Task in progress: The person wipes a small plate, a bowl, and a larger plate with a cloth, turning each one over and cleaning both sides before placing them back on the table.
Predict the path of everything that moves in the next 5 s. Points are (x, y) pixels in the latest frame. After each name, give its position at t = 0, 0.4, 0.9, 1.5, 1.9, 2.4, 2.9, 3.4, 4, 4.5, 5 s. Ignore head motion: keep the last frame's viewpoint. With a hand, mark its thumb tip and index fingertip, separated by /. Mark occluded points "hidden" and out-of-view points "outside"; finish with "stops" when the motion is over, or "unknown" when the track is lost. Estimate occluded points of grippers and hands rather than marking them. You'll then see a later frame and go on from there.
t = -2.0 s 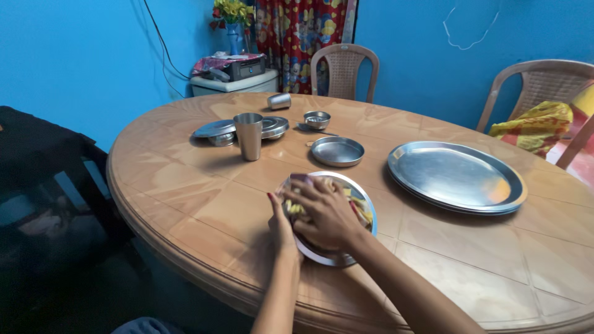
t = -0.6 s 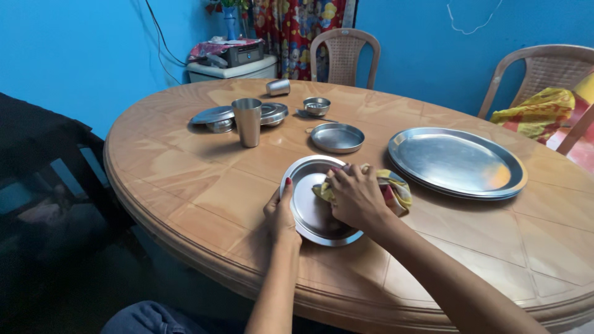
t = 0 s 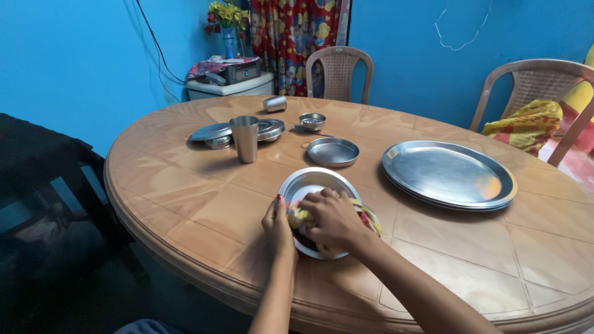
deep steel plate with wide rim: (320, 212) (325, 212) (335, 202) (332, 190) (333, 197) (329, 196) (320, 187) (307, 191) (328, 192) (307, 197) (314, 193)
yellow patterned cloth: (336, 218) (354, 208) (383, 192) (388, 169) (363, 167) (344, 175) (355, 189) (345, 191) (361, 179) (347, 198) (353, 185)
left hand: (279, 198)/(292, 197) (329, 216)/(303, 183) (326, 227)/(318, 219) (345, 187)/(331, 184) (333, 162)/(325, 169) (314, 157)/(313, 173) (265, 158)/(291, 184) (253, 172)/(278, 192) (307, 145)/(311, 165) (246, 172)/(278, 195) (265, 170)/(285, 191)
right hand: (309, 231)/(300, 207) (349, 189)/(346, 184) (380, 175)/(374, 181) (387, 151)/(378, 155) (347, 155)/(352, 131) (313, 159)/(328, 144) (371, 151)/(363, 161) (350, 147)/(349, 162) (347, 138)/(353, 141) (362, 154)/(354, 167) (347, 144)/(351, 157)

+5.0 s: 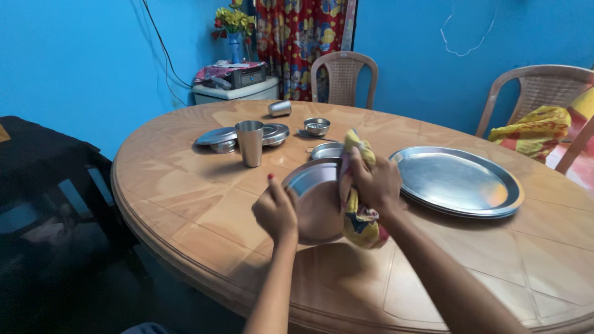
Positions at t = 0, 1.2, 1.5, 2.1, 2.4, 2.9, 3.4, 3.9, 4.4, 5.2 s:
deep steel plate with wide rim: (320, 200) (311, 198) (333, 199) (327, 195) (311, 204) (298, 199) (305, 199) (341, 199) (336, 230) (342, 229)
yellow patterned cloth: (360, 193) (349, 215) (363, 185) (360, 185) (345, 218) (308, 215) (319, 181) (367, 197) (356, 204) (323, 227)
left hand: (272, 176)/(291, 198) (252, 182)/(278, 202) (296, 156)/(302, 177) (300, 154)/(301, 182) (276, 202)/(283, 206) (252, 209)/(291, 192) (265, 205)/(297, 190) (339, 215)/(336, 218) (356, 271)/(346, 252) (293, 213)/(294, 216)
right hand: (354, 151)/(358, 164) (366, 174)/(357, 180) (343, 149)/(351, 152) (359, 149)/(361, 159) (338, 202)/(359, 183) (302, 250)/(285, 222) (314, 179)/(311, 164) (393, 177)/(377, 170) (355, 181)/(356, 162) (320, 233)/(309, 224)

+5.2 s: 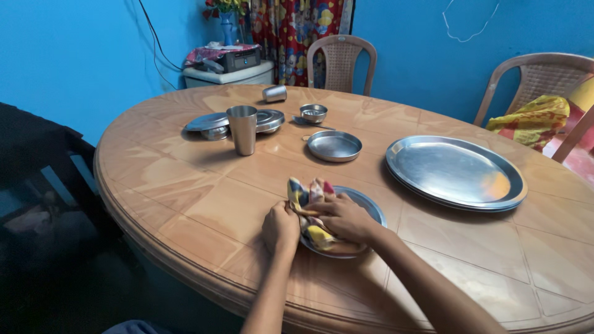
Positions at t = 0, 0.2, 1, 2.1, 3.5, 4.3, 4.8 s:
deep steel plate with wide rim: (342, 221) (337, 223) (345, 222) (372, 108) (439, 166) stops
small straight-sided steel plate: (334, 146) (334, 146) (334, 146) (334, 146) (327, 140) (338, 200) (339, 209)
yellow patterned cloth: (320, 218) (341, 234) (325, 215) (344, 183) (364, 137) (347, 179) (341, 193)
left hand: (288, 203)/(290, 207) (290, 202)/(290, 207) (290, 204)/(290, 208) (333, 109)/(332, 108) (317, 157)/(315, 159) (314, 205)/(310, 207) (302, 194)/(298, 184)
right hand: (317, 225)/(305, 215) (345, 238)/(324, 235) (309, 218)/(304, 203) (360, 159)/(352, 156) (376, 132)/(380, 124) (352, 169)/(353, 151) (323, 207)/(326, 179)

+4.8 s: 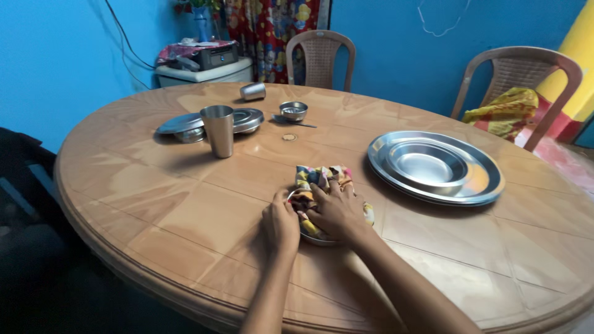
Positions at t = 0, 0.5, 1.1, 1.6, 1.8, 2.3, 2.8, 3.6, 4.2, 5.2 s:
yellow patterned cloth: (327, 199) (324, 218) (333, 190) (330, 215) (330, 209) (341, 233) (342, 236) (329, 219) (327, 213) (325, 208)
left hand: (286, 202)/(282, 191) (284, 205)/(279, 197) (282, 204)/(281, 196) (286, 198)/(278, 194) (284, 196)/(276, 193) (284, 202)/(275, 190) (284, 204)/(276, 194) (281, 203)/(273, 197) stops
right hand: (308, 215)/(310, 185) (322, 235)/(301, 223) (329, 212)/(303, 199) (325, 248)/(306, 230) (334, 235)/(291, 224) (315, 222)/(337, 212) (335, 258)/(312, 238) (336, 246)/(329, 244) (326, 225)/(294, 209) (301, 225)/(290, 208)

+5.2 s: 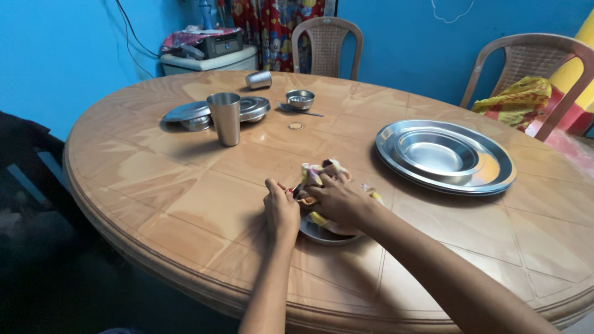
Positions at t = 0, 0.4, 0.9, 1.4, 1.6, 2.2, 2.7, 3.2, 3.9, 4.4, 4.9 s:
small straight-sided steel plate: (329, 215) (330, 216) (335, 210) (335, 188) (331, 189) (328, 175) (311, 181) (332, 194) (317, 192) (328, 192) (324, 185)
yellow patterned cloth: (332, 195) (337, 214) (399, 165) (361, 168) (347, 168) (355, 164) (356, 183) (344, 172) (361, 182) (351, 170) (368, 186)
left hand: (287, 190)/(281, 186) (287, 192)/(282, 185) (345, 244)/(344, 237) (325, 155)/(325, 161) (317, 155)/(318, 156) (306, 155)/(312, 173) (269, 166)/(276, 182) (306, 148)/(309, 169) (276, 162)/(285, 179) (296, 150)/(301, 176) (277, 158)/(281, 185)
right hand: (308, 212)/(297, 195) (316, 215)/(311, 200) (402, 125)/(383, 141) (343, 150)/(346, 126) (323, 151)/(330, 117) (351, 133)/(345, 126) (352, 151)/(352, 138) (325, 144)/(331, 129) (348, 159)/(346, 139) (335, 141)/(332, 132) (357, 148)/(356, 141)

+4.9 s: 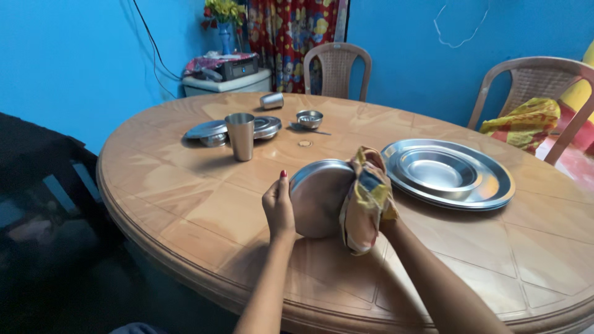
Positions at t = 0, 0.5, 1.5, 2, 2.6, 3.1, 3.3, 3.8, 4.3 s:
small straight-sided steel plate: (324, 199) (326, 203) (291, 205) (281, 200) (287, 198) (292, 203) (290, 197) (298, 173) (321, 223)
yellow patterned cloth: (367, 199) (338, 185) (306, 216) (286, 191) (315, 205) (286, 180) (302, 187) (353, 184) (356, 231)
left hand: (281, 173)/(284, 198) (304, 180)/(317, 182) (251, 197)/(284, 184) (248, 195)/(277, 176) (249, 196)/(281, 181) (253, 196)/(283, 179) (257, 192)/(285, 181) (246, 184)/(264, 174) (293, 191)/(302, 190)
right hand: (356, 164)/(355, 158) (319, 167)/(322, 149) (292, 232)/(299, 198) (265, 200)/(260, 170) (309, 231)/(299, 208) (267, 177)/(268, 154) (288, 162)/(291, 147) (343, 156)/(335, 156) (330, 217)/(325, 206)

